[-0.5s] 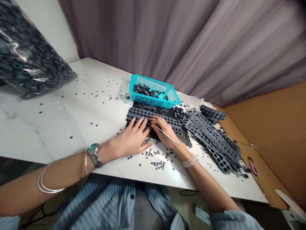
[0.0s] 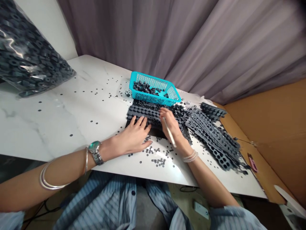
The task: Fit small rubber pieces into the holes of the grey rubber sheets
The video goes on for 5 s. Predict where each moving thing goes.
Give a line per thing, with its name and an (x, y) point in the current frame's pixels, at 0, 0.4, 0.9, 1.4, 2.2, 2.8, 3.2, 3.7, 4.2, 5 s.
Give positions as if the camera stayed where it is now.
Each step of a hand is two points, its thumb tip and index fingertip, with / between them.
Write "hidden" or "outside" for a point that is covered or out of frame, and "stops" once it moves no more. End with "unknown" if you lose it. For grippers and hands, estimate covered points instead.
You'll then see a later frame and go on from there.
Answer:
slim metal hand tool: (170, 134) (191, 124) (169, 136) (164, 144) (168, 137) (182, 129) (183, 125) (165, 131) (162, 136) (167, 134)
right hand: (162, 116)/(158, 115) (182, 116)/(181, 118) (154, 127)/(152, 127) (154, 127)/(149, 127) (153, 128)/(152, 128) (177, 117)/(174, 118) (167, 116)/(166, 117) (150, 122)/(148, 122) (151, 120)/(148, 119) (152, 123)/(150, 123)

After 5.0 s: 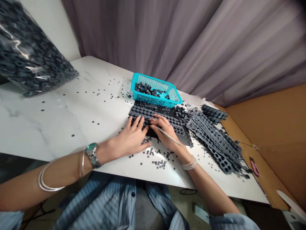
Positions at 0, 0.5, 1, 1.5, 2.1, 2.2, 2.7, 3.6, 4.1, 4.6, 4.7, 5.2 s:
slim metal hand tool: (168, 135) (166, 137) (169, 137) (165, 138) (166, 141) (164, 144) (198, 125) (162, 130) (161, 135) (158, 136) (159, 135) (191, 119)
right hand: (153, 125)/(151, 125) (151, 127)/(149, 127) (156, 122)/(154, 121) (150, 128)/(149, 127) (151, 127)/(148, 127) (151, 127)/(148, 127) (190, 114)/(185, 116) (147, 122)/(144, 120) (147, 121)/(143, 120) (152, 118)/(148, 119) (157, 115)/(153, 115) (185, 114)/(183, 116)

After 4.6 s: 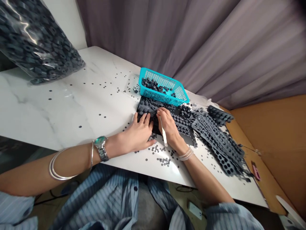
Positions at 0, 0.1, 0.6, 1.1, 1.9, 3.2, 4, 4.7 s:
slim metal hand tool: (164, 134) (164, 132) (197, 119) (170, 131) (167, 136) (163, 125) (170, 122) (168, 122)
left hand: (156, 139)/(153, 120) (156, 139)/(153, 120) (154, 134)/(151, 121) (153, 134)/(150, 120) (153, 135)/(149, 121) (153, 135)/(149, 119) (154, 135)/(150, 119) (151, 134)/(147, 116)
right hand: (158, 115)/(154, 116) (164, 112)/(159, 112) (191, 113)/(189, 115) (154, 122)/(151, 121) (153, 121)/(150, 120) (149, 117)/(147, 115) (164, 107)/(160, 105) (153, 113)/(151, 113)

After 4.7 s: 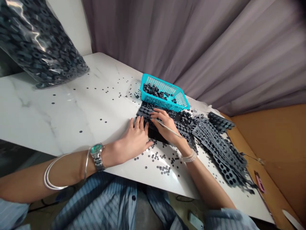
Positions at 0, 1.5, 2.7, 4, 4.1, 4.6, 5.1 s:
slim metal hand tool: (169, 128) (177, 121) (164, 141) (160, 138) (160, 139) (168, 123) (158, 127)
left hand: (152, 140)/(148, 122) (152, 140)/(146, 126) (151, 140)/(149, 129) (151, 142)/(150, 128) (152, 143)/(150, 128) (151, 143)/(149, 128) (151, 146)/(149, 131)
right hand: (154, 119)/(152, 119) (167, 111)/(166, 111) (153, 121)/(148, 120) (146, 124)/(142, 123) (149, 120)/(145, 120) (153, 116)/(151, 115) (144, 119)/(142, 118)

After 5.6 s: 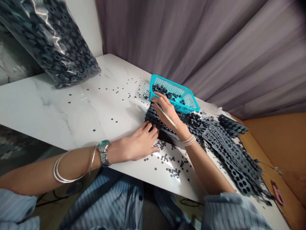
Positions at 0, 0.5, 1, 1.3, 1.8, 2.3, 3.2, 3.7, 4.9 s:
slim metal hand tool: (167, 117) (169, 130) (167, 131) (165, 132) (202, 114) (233, 137) (195, 145) (193, 147) (203, 148)
long grey studded rubber sheet: (172, 125) (172, 125) (172, 125) (172, 125) (182, 124) (173, 125) (154, 122) (151, 122) (151, 122)
left hand: (158, 147)/(157, 132) (159, 148)/(156, 133) (159, 148)/(157, 132) (158, 148)/(157, 131) (158, 128)/(156, 125) (142, 116)/(151, 116) (174, 141)/(177, 131) (174, 142)/(177, 133) (177, 145)/(181, 139)
right hand: (152, 105)/(150, 105) (153, 123)/(150, 122) (152, 122)/(148, 121) (150, 116)/(145, 115) (182, 101)/(178, 102) (219, 122)/(212, 122) (182, 133)/(179, 130) (181, 133)/(178, 131) (186, 136)/(182, 135)

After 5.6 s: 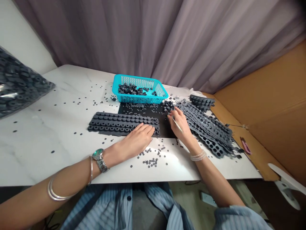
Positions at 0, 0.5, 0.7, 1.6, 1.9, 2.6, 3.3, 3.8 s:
slim metal hand tool: (177, 125) (168, 129) (166, 130) (171, 131) (168, 134) (167, 136) (170, 133) (167, 139)
right hand: (168, 115)/(167, 115) (153, 122)/(150, 123) stops

